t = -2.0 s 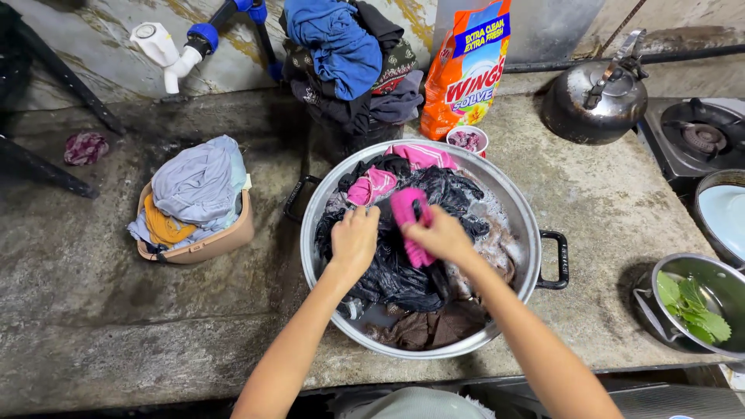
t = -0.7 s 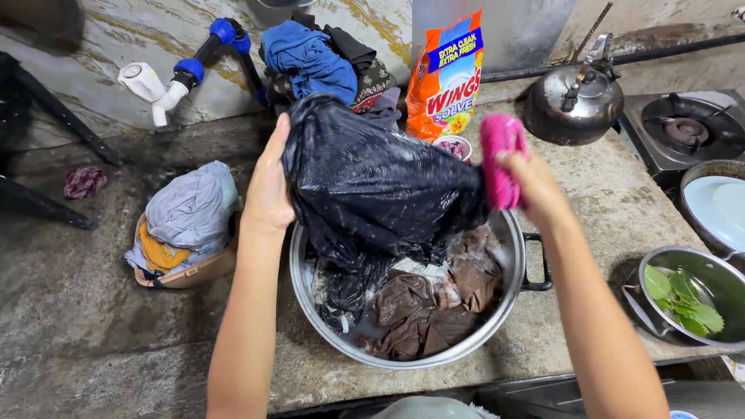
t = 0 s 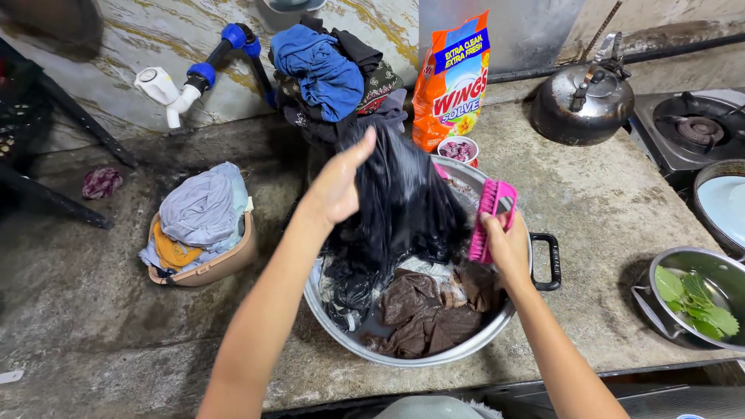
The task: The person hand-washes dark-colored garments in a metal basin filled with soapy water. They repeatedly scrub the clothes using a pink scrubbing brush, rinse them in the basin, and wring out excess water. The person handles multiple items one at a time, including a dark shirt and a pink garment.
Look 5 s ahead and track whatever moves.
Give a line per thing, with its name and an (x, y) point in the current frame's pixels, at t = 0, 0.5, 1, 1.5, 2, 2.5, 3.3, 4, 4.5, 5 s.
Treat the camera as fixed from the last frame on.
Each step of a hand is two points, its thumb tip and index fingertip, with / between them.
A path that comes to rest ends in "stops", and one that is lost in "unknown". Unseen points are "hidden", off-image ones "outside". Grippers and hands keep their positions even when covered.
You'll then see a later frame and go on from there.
pink scrubbing brush: (492, 220) (523, 130) (448, 201) (370, 227) (381, 224) (366, 217) (329, 224) (505, 183) (453, 202) (366, 217)
wet black garment: (393, 209) (391, 180) (380, 239) (356, 247) (353, 250) (344, 244) (393, 235) (371, 219) (380, 235) (367, 246)
left hand: (372, 137)/(395, 148) (285, 108)/(317, 106) (351, 247)/(356, 243) (316, 239)/(332, 242) (301, 232)/(318, 235) (279, 239)/(294, 233) (283, 237)/(296, 234) (244, 205)/(312, 183) (359, 241)/(365, 233) (318, 228)/(327, 227)
right hand: (481, 216)/(489, 220) (508, 129)/(513, 133) (441, 214)/(462, 203) (376, 247)/(388, 227) (390, 242)/(400, 222) (370, 237)/(381, 216) (345, 242)/(357, 217) (495, 192)/(510, 191) (447, 211)/(466, 196) (377, 237)/(383, 220)

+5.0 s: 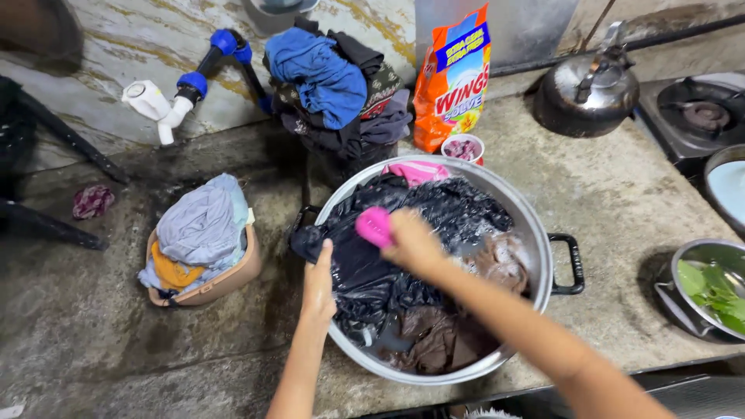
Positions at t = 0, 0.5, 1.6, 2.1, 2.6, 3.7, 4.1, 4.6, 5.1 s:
pink scrubbing brush: (376, 228) (385, 220) (436, 211) (513, 200) (455, 214) (451, 194) (426, 205) (365, 230) (335, 261)
wet black garment: (378, 258) (374, 254) (384, 258) (381, 240) (392, 252) (399, 243) (389, 246) (406, 231) (403, 236)
left hand: (326, 243)/(335, 240) (322, 242)/(330, 236) (345, 252)/(347, 238) (257, 210)/(324, 193) (369, 264)/(372, 267) (389, 238)/(379, 224) (376, 236)/(383, 234) (348, 241)/(369, 240) (342, 244)/(363, 245)
right hand: (389, 249)/(395, 230) (396, 238)/(405, 220) (438, 230)/(450, 211) (503, 210)/(518, 200) (458, 232)/(474, 212) (444, 210)/(466, 197) (412, 216)/(433, 205) (372, 253)/(377, 225) (357, 271)/(366, 248)

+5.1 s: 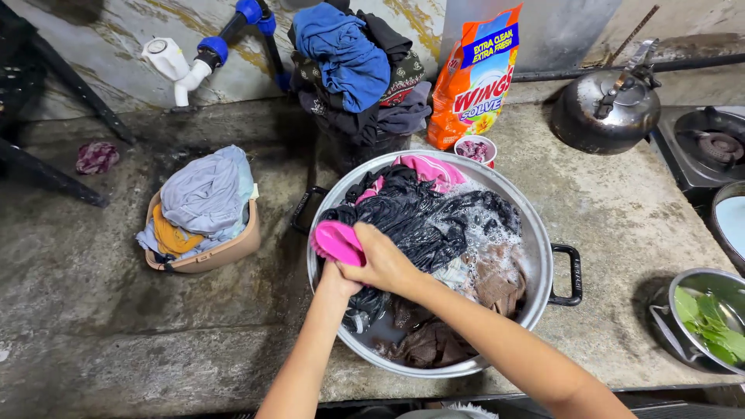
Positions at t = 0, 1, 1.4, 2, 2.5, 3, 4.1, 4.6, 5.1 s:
pink scrubbing brush: (339, 243) (365, 236) (335, 253) (485, 214) (506, 185) (495, 135) (471, 193) (397, 210) (395, 218)
wet black garment: (407, 227) (422, 226) (406, 226) (406, 222) (406, 229) (411, 218) (390, 236) (368, 234) (370, 240)
left hand: (346, 228)/(367, 232) (341, 233)/(364, 235) (343, 238)/(361, 239) (332, 164)/(387, 174) (420, 208)/(439, 210) (360, 195)/(382, 192) (334, 216)/(340, 213) (319, 207)/(337, 212) (322, 214)/(338, 216)
right hand: (359, 255)/(370, 234) (378, 254)/(387, 234) (356, 267)/(364, 244) (478, 221)/(491, 214) (498, 179)/(501, 181) (488, 147)/(490, 140) (465, 208)/(486, 194) (400, 230)/(411, 210) (400, 238)/(412, 218)

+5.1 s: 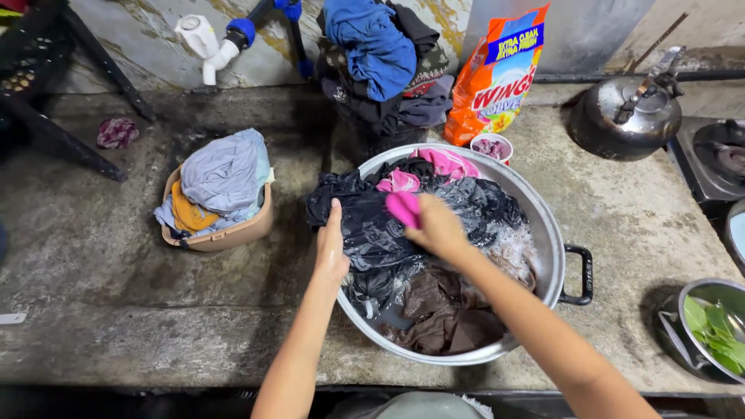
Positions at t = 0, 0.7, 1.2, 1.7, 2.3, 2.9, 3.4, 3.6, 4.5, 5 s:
pink scrubbing brush: (404, 209) (443, 186) (441, 194) (442, 195) (424, 200) (481, 207) (575, 161) (560, 173) (468, 193) (373, 210)
wet black garment: (378, 230) (388, 226) (379, 223) (380, 228) (376, 229) (414, 204) (446, 174) (448, 234) (419, 255) (433, 231)
left hand: (333, 202)/(348, 205) (322, 203)/(341, 200) (319, 203)/(339, 203) (314, 208)/(331, 202) (323, 207)/(338, 205) (405, 127)/(434, 142) (339, 65)/(394, 49) (362, 132)/(416, 147) (408, 219)/(408, 219) (368, 195)/(382, 203)
right hand: (408, 229)/(421, 210) (435, 205)/(454, 187) (431, 214)/(448, 195) (430, 211)/(446, 196) (411, 221)/(429, 205) (476, 222)/(497, 208) (566, 156)/(560, 153) (550, 163)/(545, 166) (465, 211)/(482, 195) (389, 223)/(397, 187)

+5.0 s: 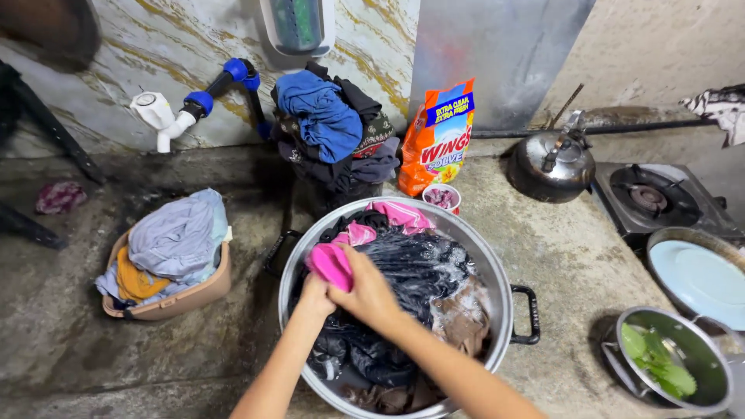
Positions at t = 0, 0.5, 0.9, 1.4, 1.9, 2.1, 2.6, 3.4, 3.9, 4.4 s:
pink scrubbing brush: (332, 267) (359, 261) (427, 254) (505, 194) (422, 247) (328, 268) (320, 282) (456, 264) (457, 320) (457, 320)
wet black garment: (396, 279) (370, 308) (366, 292) (398, 294) (377, 279) (407, 279) (402, 283) (371, 296) (395, 292) (398, 246)
left hand: (330, 250)/(345, 255) (303, 252)/(319, 258) (303, 232)/(341, 230) (344, 248)/(345, 240) (319, 266)/(325, 264) (299, 265)/(314, 264) (284, 263)/(302, 269) (283, 238)/(303, 244) (404, 266)/(406, 261) (365, 255)/(366, 237)
right hand: (350, 277)/(355, 241) (370, 280)/(374, 244) (424, 257)/(438, 232) (494, 183)/(497, 172) (415, 257)/(430, 234) (343, 285)/(352, 249) (343, 296)/(350, 260) (449, 288)/(459, 252) (425, 259)/(417, 255) (411, 195)/(397, 187)

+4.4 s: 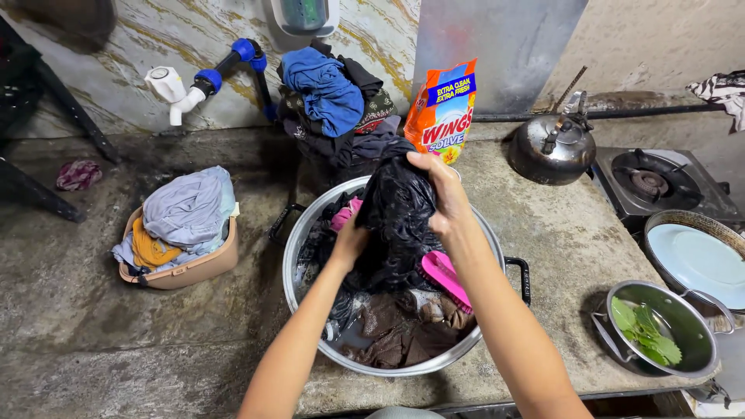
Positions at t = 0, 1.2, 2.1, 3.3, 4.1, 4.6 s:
wet black garment: (398, 215) (403, 208) (397, 227) (403, 216) (401, 217) (392, 241)
left hand: (367, 227)/(369, 211) (358, 203)/(374, 204) (340, 218)/(345, 209) (389, 213)/(411, 173) (338, 201)/(357, 190) (384, 205)/(394, 209)
right hand: (412, 160)/(399, 155) (455, 174)/(436, 169) (478, 175)/(473, 177) (417, 221)/(412, 215) (476, 176)/(463, 174) (390, 189)/(400, 192)

